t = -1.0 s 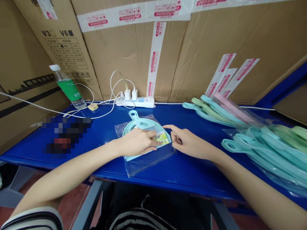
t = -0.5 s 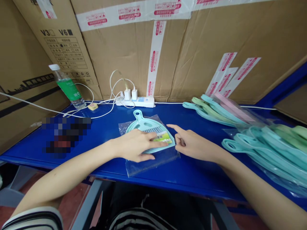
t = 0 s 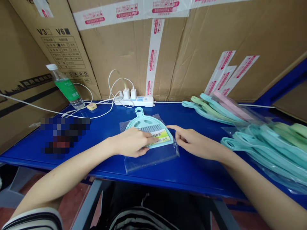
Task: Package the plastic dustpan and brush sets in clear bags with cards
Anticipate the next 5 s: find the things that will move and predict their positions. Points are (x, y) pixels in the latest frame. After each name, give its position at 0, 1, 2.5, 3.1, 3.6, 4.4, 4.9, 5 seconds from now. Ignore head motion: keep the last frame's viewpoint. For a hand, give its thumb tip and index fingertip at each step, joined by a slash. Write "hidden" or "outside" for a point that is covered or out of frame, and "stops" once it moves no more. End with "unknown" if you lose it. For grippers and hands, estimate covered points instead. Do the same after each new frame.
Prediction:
bagged light blue dustpan and brush set with card: (148, 132) (154, 129) stops
left hand: (146, 148)/(158, 141) (147, 142)/(152, 143) (131, 142)/(134, 149) (129, 149)/(137, 149) (141, 145)/(139, 148) (139, 133)/(134, 139) (135, 132)/(131, 135) (133, 132)/(131, 135)
right hand: (175, 139)/(164, 127) (176, 144)/(165, 141) (170, 138)/(176, 139) (171, 141)/(175, 140) (171, 144)/(176, 141) (173, 138)/(175, 143) (173, 137)/(175, 140) (173, 138)/(175, 141)

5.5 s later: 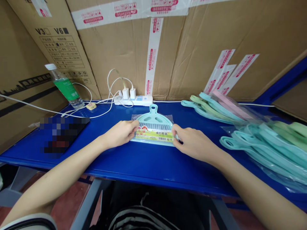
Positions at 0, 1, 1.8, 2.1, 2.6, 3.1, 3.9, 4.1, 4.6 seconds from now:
left hand: (132, 130)/(131, 134) (148, 146)/(153, 139) (139, 141)/(142, 139) (130, 139)/(135, 136) (127, 136)/(130, 138) (128, 135)/(130, 138) (129, 141)/(134, 138) (132, 138)/(134, 135) (133, 128)/(135, 125)
right hand: (176, 138)/(173, 137) (160, 139)/(152, 135) (161, 140)/(157, 133) (167, 140)/(161, 132) (171, 140)/(164, 133) (172, 140)/(165, 133) (177, 132)/(172, 124) (176, 131)/(173, 128) (180, 120)/(175, 122)

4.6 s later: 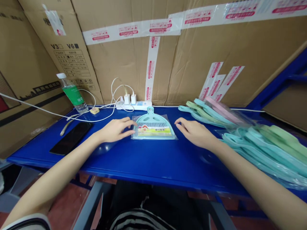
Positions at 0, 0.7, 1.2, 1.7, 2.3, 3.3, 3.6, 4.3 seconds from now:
bagged light blue dustpan and brush set with card: (153, 127) (153, 127) (143, 132) (128, 129) (128, 128) (114, 123) (116, 121) (118, 122)
left hand: (134, 130)/(136, 127) (128, 126)/(144, 124) (127, 146)/(152, 141) (144, 154)/(145, 151) (142, 146)/(138, 147) (116, 138)/(119, 139) (117, 137)/(120, 137) (170, 158)/(174, 141)
right hand: (177, 124)/(173, 126) (164, 115)/(163, 123) (151, 124)/(146, 117) (135, 122)/(130, 117) (149, 127)/(146, 119) (120, 132)/(122, 120) (162, 129)/(161, 112) (288, 143)/(262, 135)

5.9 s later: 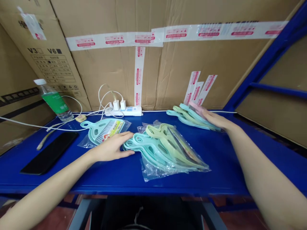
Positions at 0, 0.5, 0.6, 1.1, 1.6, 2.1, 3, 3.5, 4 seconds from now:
bagged light blue dustpan and brush set with card: (104, 131) (104, 131) (104, 131) (104, 131) (104, 131) (104, 131) (106, 134) (110, 136) (118, 137)
stack of bagged pink, blue and green dustpans: hidden (185, 118) (180, 118) (169, 117) stops
left hand: (135, 151)/(134, 144) (136, 152)/(131, 147) (136, 151)/(131, 148) (132, 147)/(136, 147) (133, 147)/(142, 141) (131, 146)/(140, 140) (96, 121)/(96, 119) (97, 125)/(98, 128) (101, 122)/(106, 119)

